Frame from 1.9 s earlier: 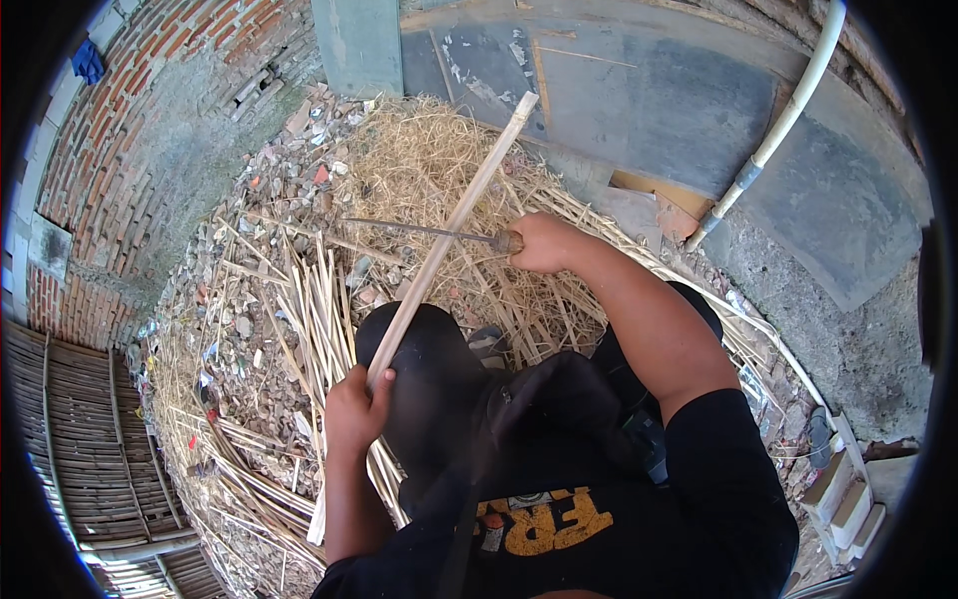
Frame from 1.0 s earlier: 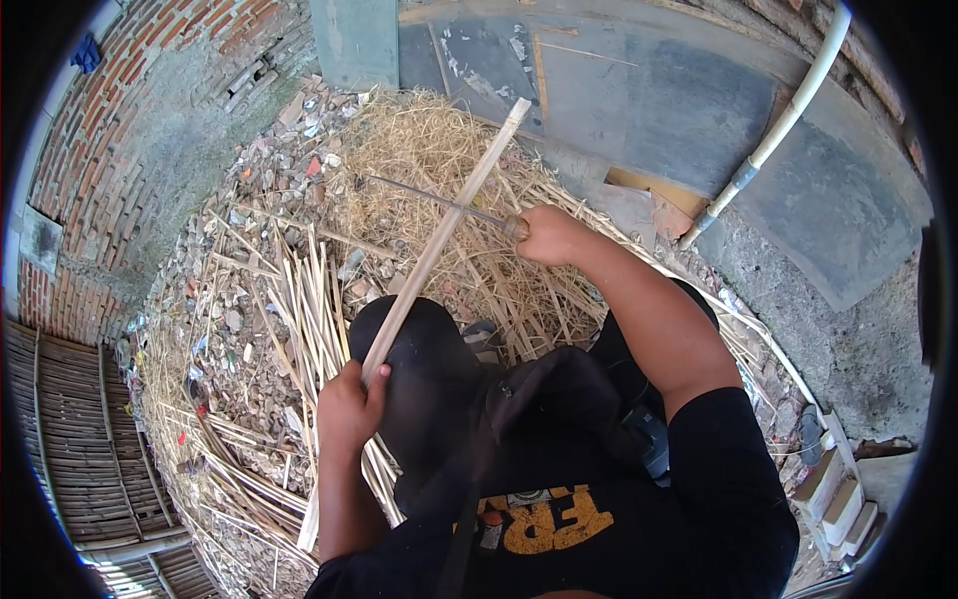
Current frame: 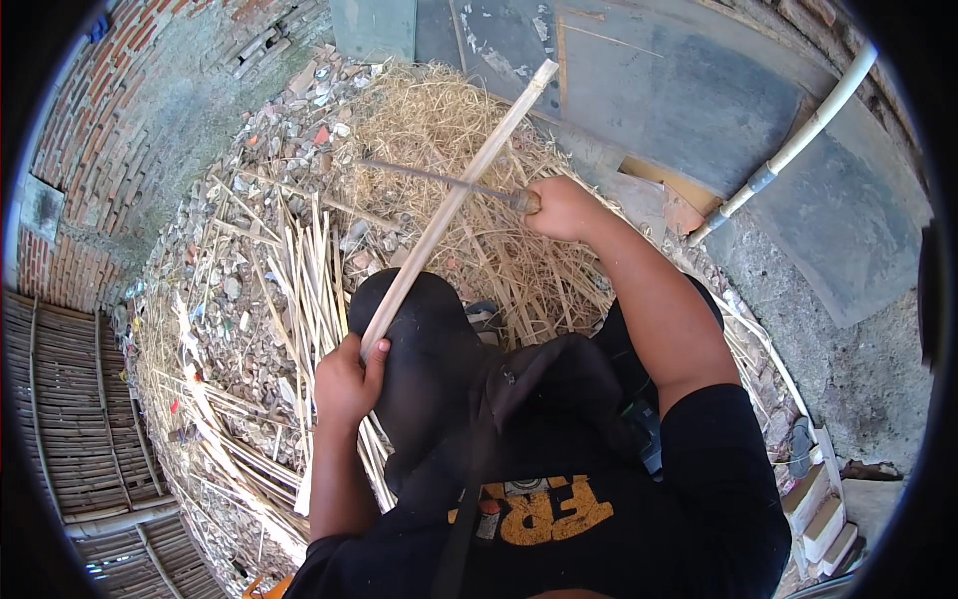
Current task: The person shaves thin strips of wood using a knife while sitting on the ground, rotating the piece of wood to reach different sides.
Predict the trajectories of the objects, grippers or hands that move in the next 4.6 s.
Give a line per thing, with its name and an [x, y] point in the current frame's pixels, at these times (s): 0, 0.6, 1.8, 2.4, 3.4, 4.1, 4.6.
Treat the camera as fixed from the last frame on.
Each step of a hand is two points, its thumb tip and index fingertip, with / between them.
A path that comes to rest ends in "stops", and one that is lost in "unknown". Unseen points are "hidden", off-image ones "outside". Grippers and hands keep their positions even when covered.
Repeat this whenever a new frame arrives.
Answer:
long flat bamboo strip: [409, 271] [411, 268] [402, 285] [406, 277] [395, 257] [417, 278] [421, 267]
long knife with wooden handle: [457, 183] [419, 238] [475, 164] [471, 171] [465, 191] [460, 204] [464, 200]
left hand: [385, 342]/[359, 363] [381, 344]/[356, 365] [384, 343]/[362, 360] [384, 352]/[361, 362] [373, 355]/[352, 370] [391, 354]/[370, 375] [401, 353]/[367, 367]
right hand: [533, 228]/[533, 218] [520, 248]/[513, 240] [538, 219]/[542, 197] [541, 208]/[558, 188] [545, 223]/[544, 203] stops

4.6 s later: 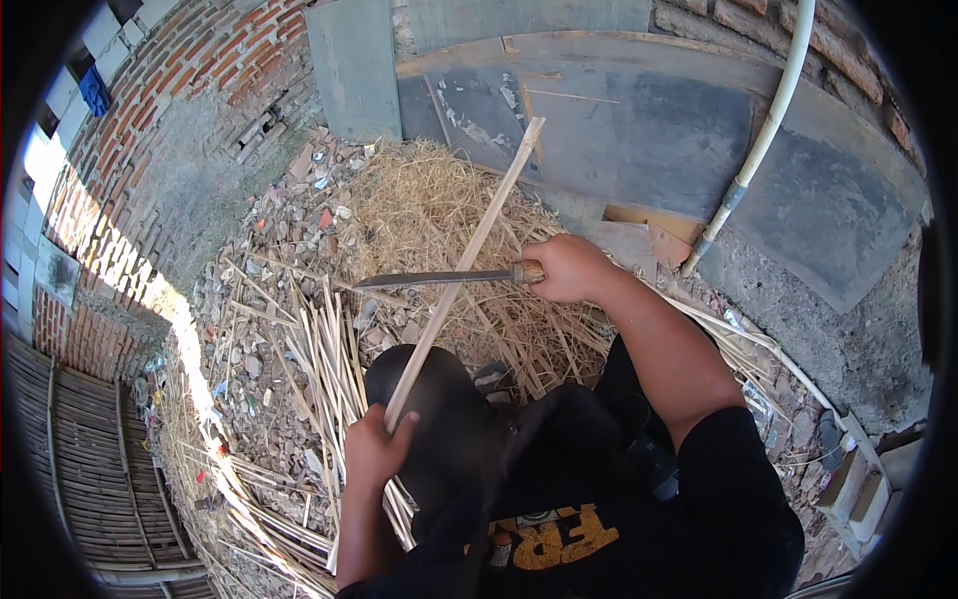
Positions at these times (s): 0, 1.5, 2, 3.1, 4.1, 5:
long knife with wooden handle: [457, 276] [449, 275] [460, 247] [451, 271] [447, 274] [447, 279]
right hand: [533, 288]/[533, 268] [518, 297]/[523, 283] [518, 284]/[524, 271] [525, 297]/[522, 281] stops

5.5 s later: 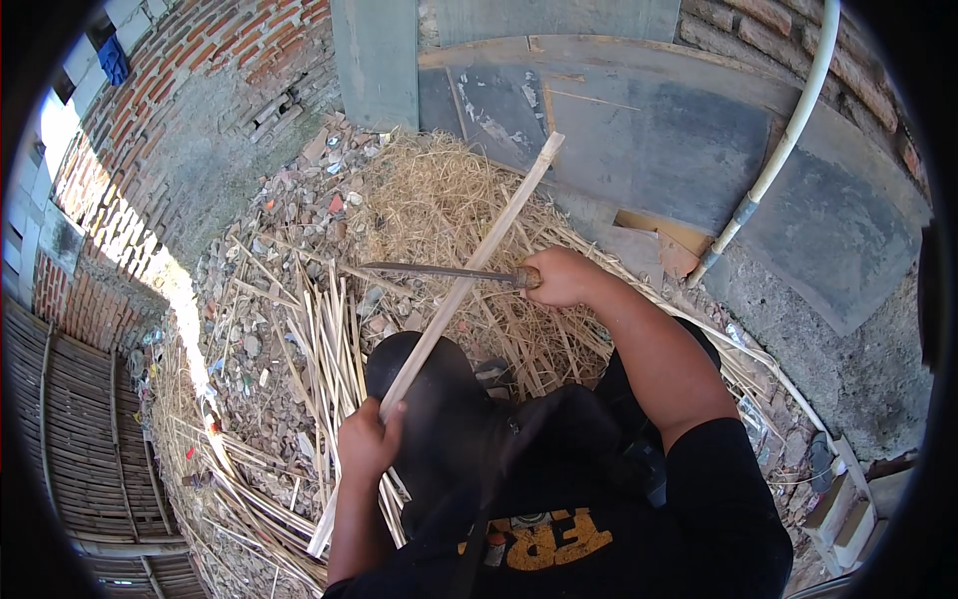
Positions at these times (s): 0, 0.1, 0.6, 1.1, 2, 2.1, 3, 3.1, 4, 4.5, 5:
long knife with wooden handle: [457, 273] [457, 270] [458, 274] [457, 271] [455, 270] [455, 271] [454, 271] [453, 271] [448, 280] [470, 239] [454, 278]

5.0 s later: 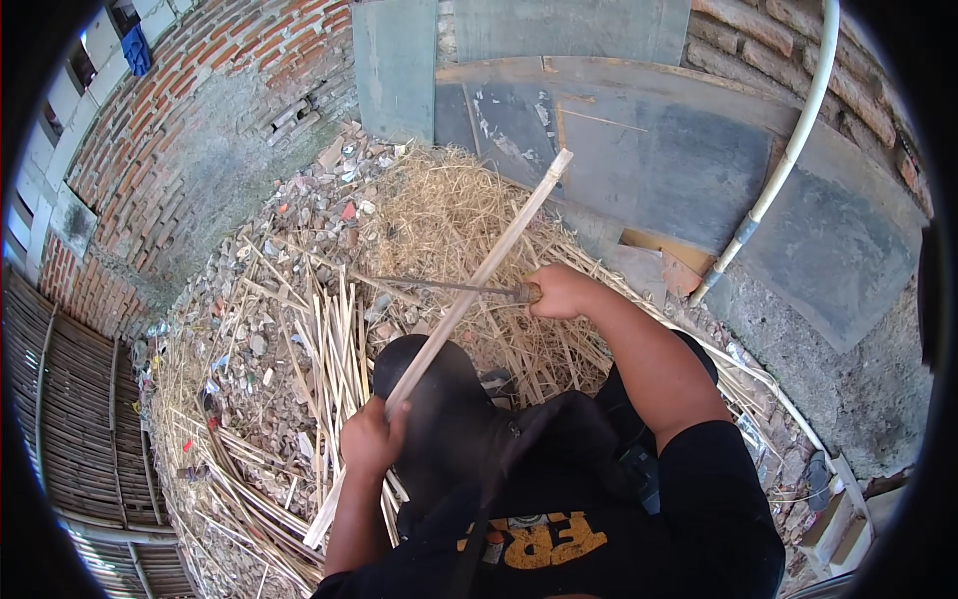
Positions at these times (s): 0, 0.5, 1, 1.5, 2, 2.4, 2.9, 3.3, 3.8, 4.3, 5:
long knife with wooden handle: [461, 288] [448, 311] [454, 291] [470, 259] [480, 246] [450, 300] [454, 292] [489, 240] [452, 290] [454, 285] [443, 315]
right hand: [534, 313]/[531, 304] [531, 316]/[528, 308] [532, 312]/[527, 305] [538, 298]/[536, 290] [545, 289]/[545, 281] [536, 306]/[534, 299] [536, 308]/[531, 301] [548, 281]/[550, 271] [533, 302]/[530, 295] [540, 302]/[537, 294] [528, 313]/[527, 309]

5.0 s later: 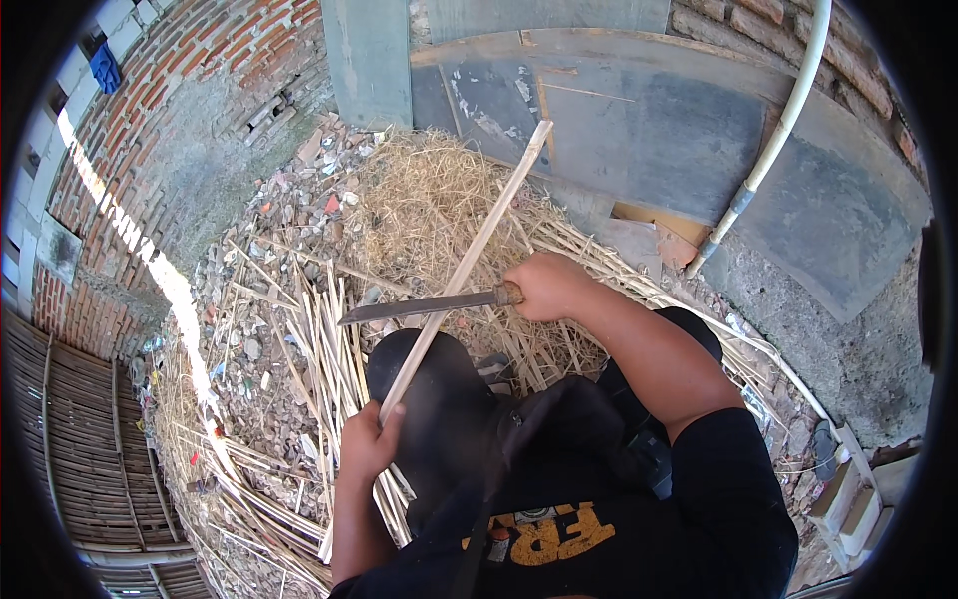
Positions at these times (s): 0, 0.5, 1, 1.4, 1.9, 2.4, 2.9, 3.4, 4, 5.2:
long knife with wooden handle: [437, 304] [446, 271] [476, 227] [447, 268] [458, 260] [449, 265] stops
right hand: [525, 296]/[525, 292] [530, 287]/[527, 279] [537, 266]/[539, 255] [529, 289]/[525, 279] [536, 280]/[532, 272] [529, 287]/[527, 276] [528, 291]/[526, 279] stops

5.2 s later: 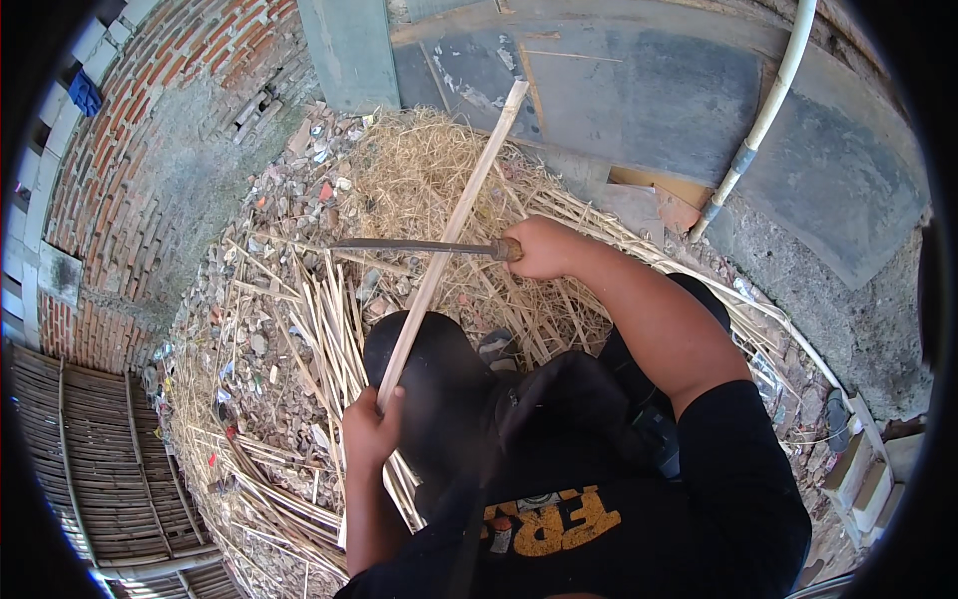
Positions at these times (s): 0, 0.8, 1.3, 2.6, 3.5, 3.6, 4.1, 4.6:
long knife with wooden handle: [433, 246] [427, 256] [433, 262] [439, 231] [434, 244] [449, 223] [451, 222] [435, 242]
right hand: [514, 266]/[519, 259] [518, 262]/[519, 250] [525, 257]/[521, 249] [522, 254]/[519, 250] [521, 250]/[515, 241] [529, 242]/[525, 232] [528, 247]/[529, 239] [528, 253]/[523, 245]

